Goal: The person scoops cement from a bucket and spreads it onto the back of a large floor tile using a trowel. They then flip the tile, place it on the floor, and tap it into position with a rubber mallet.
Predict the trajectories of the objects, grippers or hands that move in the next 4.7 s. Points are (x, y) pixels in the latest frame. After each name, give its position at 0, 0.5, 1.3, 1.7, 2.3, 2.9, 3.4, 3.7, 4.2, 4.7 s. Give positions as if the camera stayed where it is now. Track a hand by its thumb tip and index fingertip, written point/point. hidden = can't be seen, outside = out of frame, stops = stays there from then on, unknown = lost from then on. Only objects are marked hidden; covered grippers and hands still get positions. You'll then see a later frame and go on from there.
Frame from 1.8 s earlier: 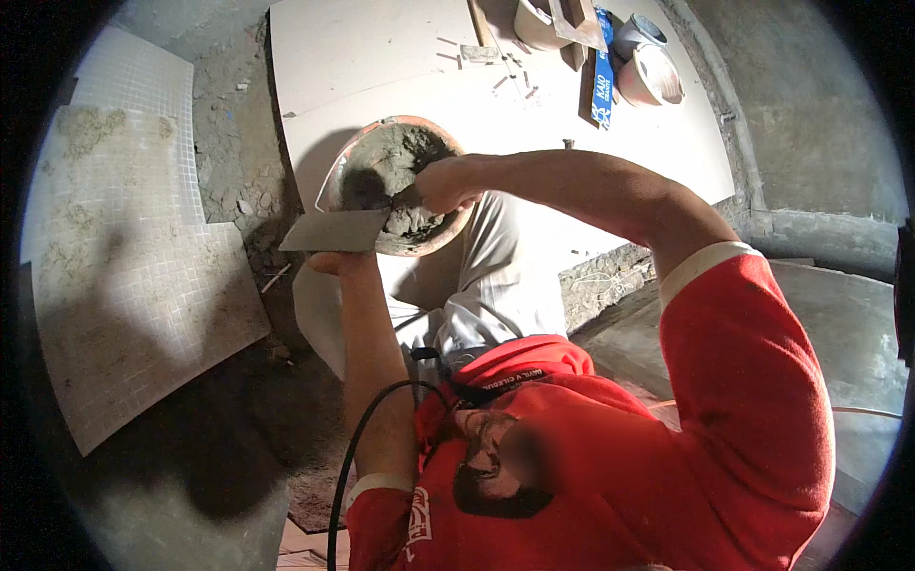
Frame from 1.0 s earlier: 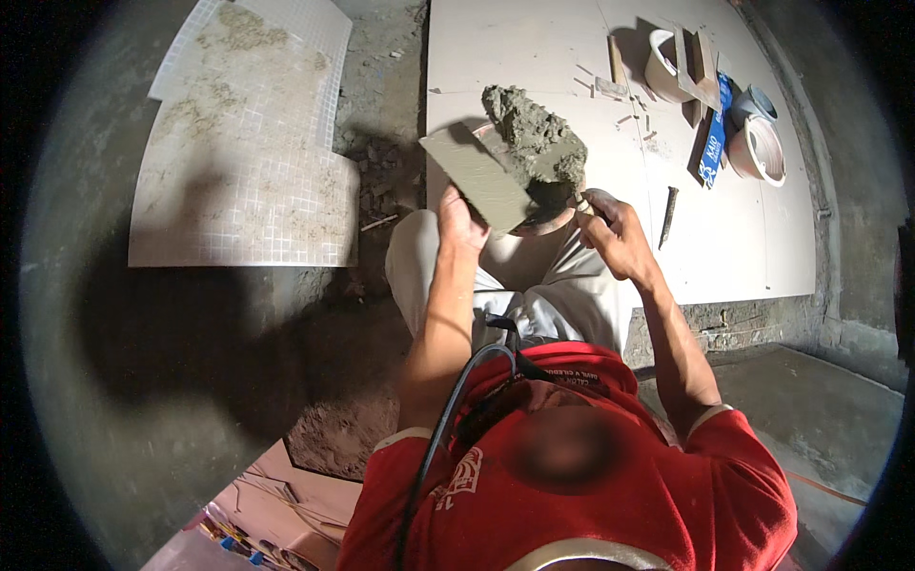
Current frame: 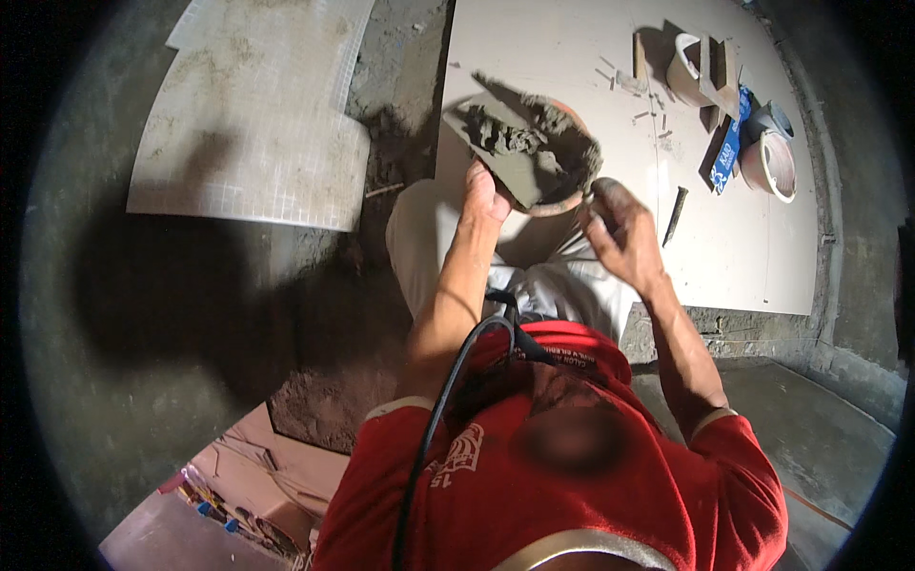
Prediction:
rectangular flat trowel: (503, 153) (503, 154) (471, 156) (421, 176) (377, 129) (394, 139) (356, 180) (349, 173) (268, 145) (219, 188)
pointed trowel with wooden handle: (555, 140) (517, 112) (552, 160) stops
left hand: (484, 139)/(503, 126) (485, 128)/(510, 119) (439, 143)/(466, 135) (402, 174)/(416, 162) (165, 142)/(147, 136) (158, 149)/(145, 148) (147, 160)/(129, 160) (141, 165)/(123, 164) (144, 159)/(133, 154) (145, 158)/(135, 146)
right hand: (594, 217)/(595, 189) (544, 188)/(554, 140) (560, 157)/(566, 149) (451, 194)/(431, 188) (396, 137)/(381, 125) (407, 144)/(396, 134) (367, 185)/(368, 177) (355, 171)/(359, 173) (272, 137)/(289, 144) (220, 190)/(237, 180)

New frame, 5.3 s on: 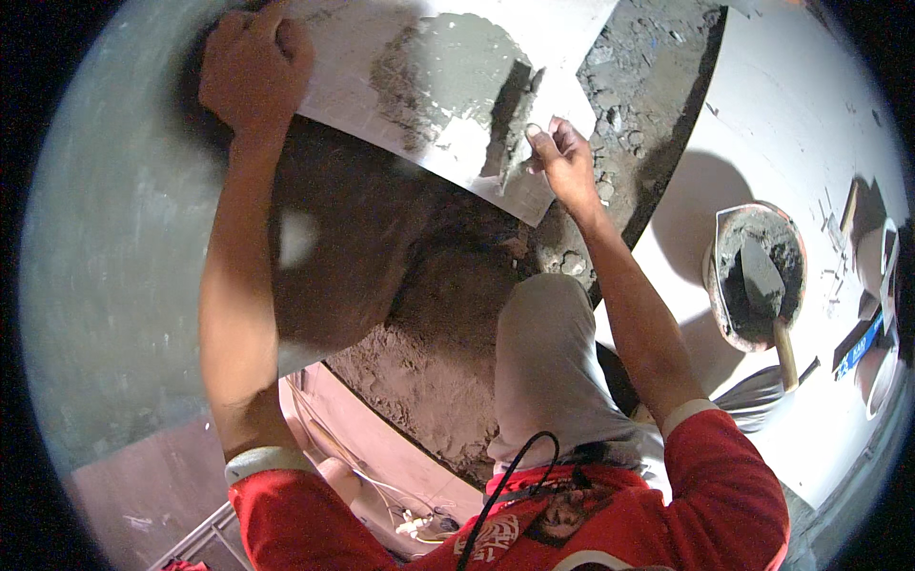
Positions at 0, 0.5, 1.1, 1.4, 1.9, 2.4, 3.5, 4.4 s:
rectangular flat trowel: (520, 128) (448, 9) (423, 55) outside outside (360, 28) (431, 43) (478, 66)
left hand: (289, 17)/outside (291, 24)/(283, 9) (271, 55)/(278, 25) (260, 75)/(265, 43) (258, 83)/(261, 52) (253, 83)/(254, 55) (254, 83)/(240, 58) (250, 71)/(241, 56)
right hand: (530, 131)/(533, 133) (464, 30)/(491, 18) (445, 87)/(468, 68) (498, 14)/(536, 8) (404, 15)/outside (375, 56)/(403, 28) (443, 70)/(475, 53) (482, 91)/(513, 74)

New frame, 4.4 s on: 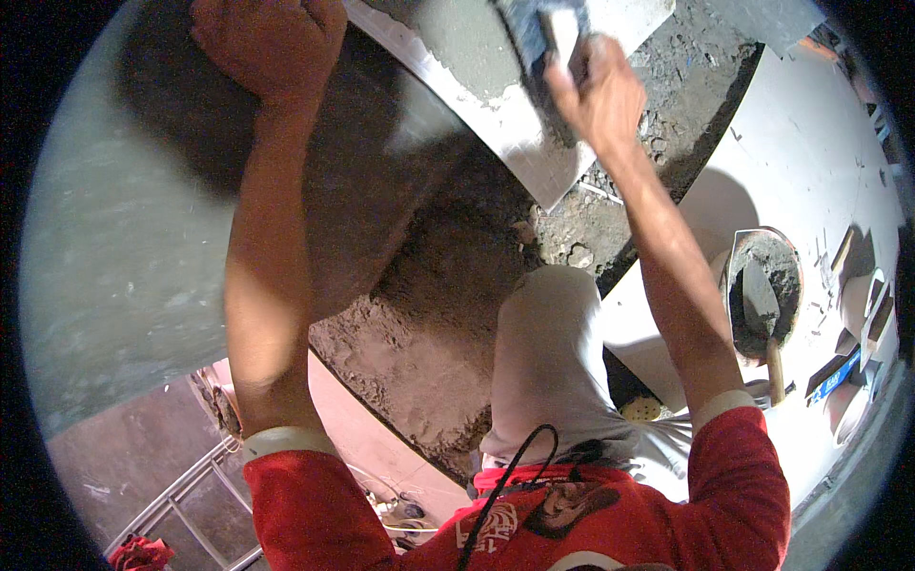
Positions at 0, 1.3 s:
rectangular flat trowel: (546, 37) outside
right hand: (545, 62)/(579, 55) (550, 15)/(581, 9)

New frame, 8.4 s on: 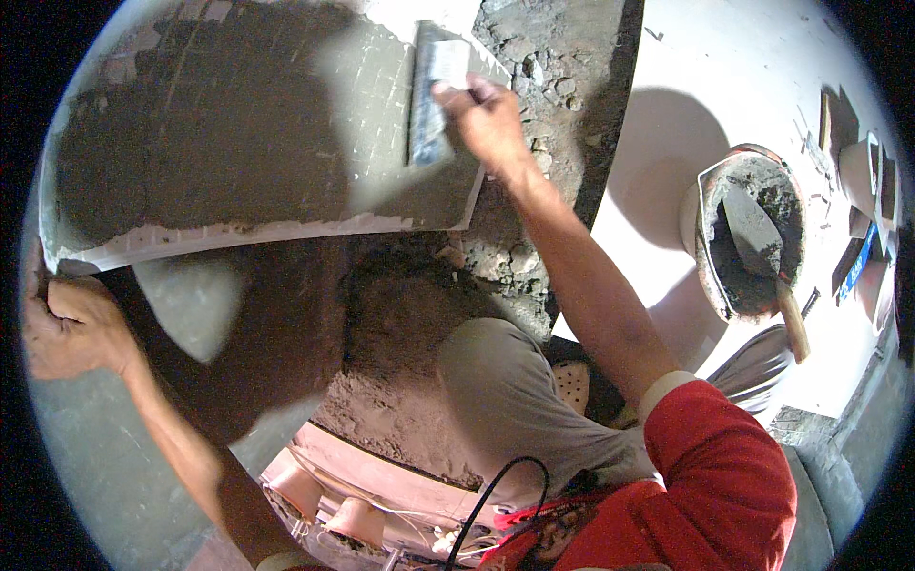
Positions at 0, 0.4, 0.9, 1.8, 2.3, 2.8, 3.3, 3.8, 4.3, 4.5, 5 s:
rectangular flat trowel: (436, 94) (456, 99) outside outside (158, 49) outside (436, 2) (331, 150) (208, 148) (161, 92) outside
left hand: (42, 271)/(42, 248) (57, 267)/(51, 232) (77, 255)/(65, 222) (82, 241)/(66, 215) (77, 239)/(61, 213) (74, 238)/(60, 211) (69, 251)/(60, 213) (73, 254)/(65, 218) (80, 243)/(67, 213) (82, 240)/(67, 211) (72, 244)/(61, 215)
right hand: (441, 97)/(443, 93) (469, 78)/(464, 82) outside outside outside/(146, 19) outside outside (364, 133)/(362, 96) (228, 150)/(224, 102) (193, 98)/(202, 53) outside

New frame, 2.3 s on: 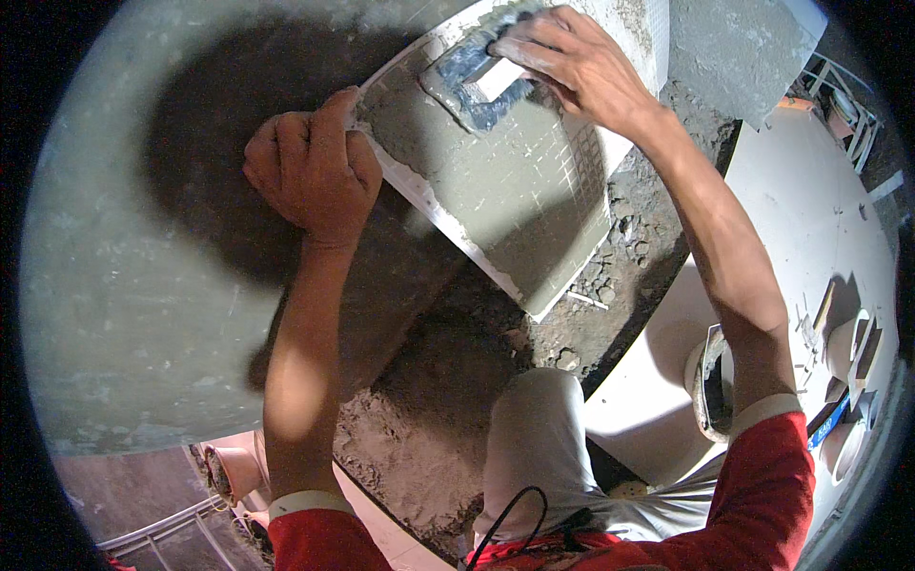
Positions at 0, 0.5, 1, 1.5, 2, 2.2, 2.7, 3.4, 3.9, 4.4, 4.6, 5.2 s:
rectangular flat trowel: (482, 77) (524, 70) (604, 163) (512, 222) (476, 171) (467, 107) (607, 146) (507, 260) (680, 372) (686, 359) (690, 366) (713, 302)
pointed trowel with wooden handle: (741, 385) (741, 385) (741, 385) (741, 385) (741, 385) (741, 385) (741, 385) (741, 385) (741, 385) (741, 385) (741, 385) (755, 371)
left hand: (339, 123)/(347, 92) (331, 118)/(343, 88) (322, 121)/(345, 90) (316, 126)/(333, 96) (330, 128)/(344, 97) (333, 128)/(345, 96) (329, 121)/(344, 93) (342, 122)/(350, 92) (332, 119)/(340, 85) (644, 395)/(640, 373) (664, 374)/(666, 365) (704, 310)/(702, 306)
right hand: (532, 78)/(496, 52) (552, 90)/(545, 60) (608, 162)/(610, 149) (538, 225)/(544, 201) (492, 184)/(503, 155) (486, 134)/(509, 114) (606, 137)/(618, 151) (523, 273)/(523, 254) (694, 376)/(690, 368) (691, 373)/(691, 359) (697, 384)/(695, 371) (765, 414)/(771, 399)

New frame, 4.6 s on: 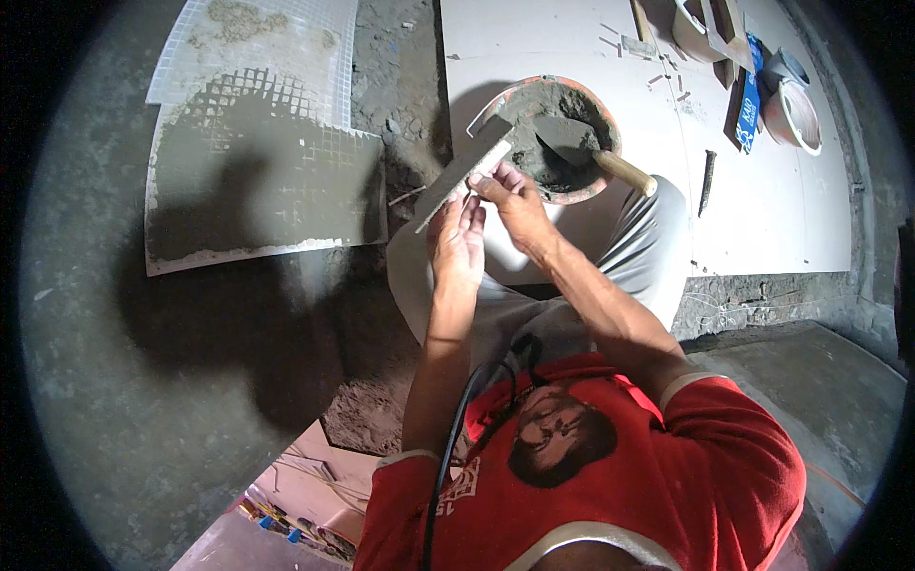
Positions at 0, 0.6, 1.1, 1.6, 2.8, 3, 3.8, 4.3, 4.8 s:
rectangular flat trowel: (463, 173) (479, 108) (486, 104) (491, 109) (494, 106) (495, 107) (499, 107) (499, 114) (494, 113)
pointed trowel with wooden handle: (578, 146) (576, 117) (567, 127) (565, 164) (575, 159) (553, 129) (565, 136) (579, 161) (589, 170)
left hand: (449, 196)/(451, 189) (471, 121)/(479, 118) (481, 114)/(483, 111) (487, 121)/(482, 116) (485, 115)/(485, 114) (488, 117)/(487, 117) (489, 116)/(485, 119) (499, 127)/(493, 122) (484, 125)/(483, 120)
right hand: (474, 179)/(469, 171) (623, 140)/(619, 124) (598, 156)/(601, 155) (607, 177)/(609, 179) (616, 165)/(617, 167) (600, 150)/(602, 150) (614, 137)/(617, 134) (598, 167)/(617, 170) (615, 166)/(628, 187)

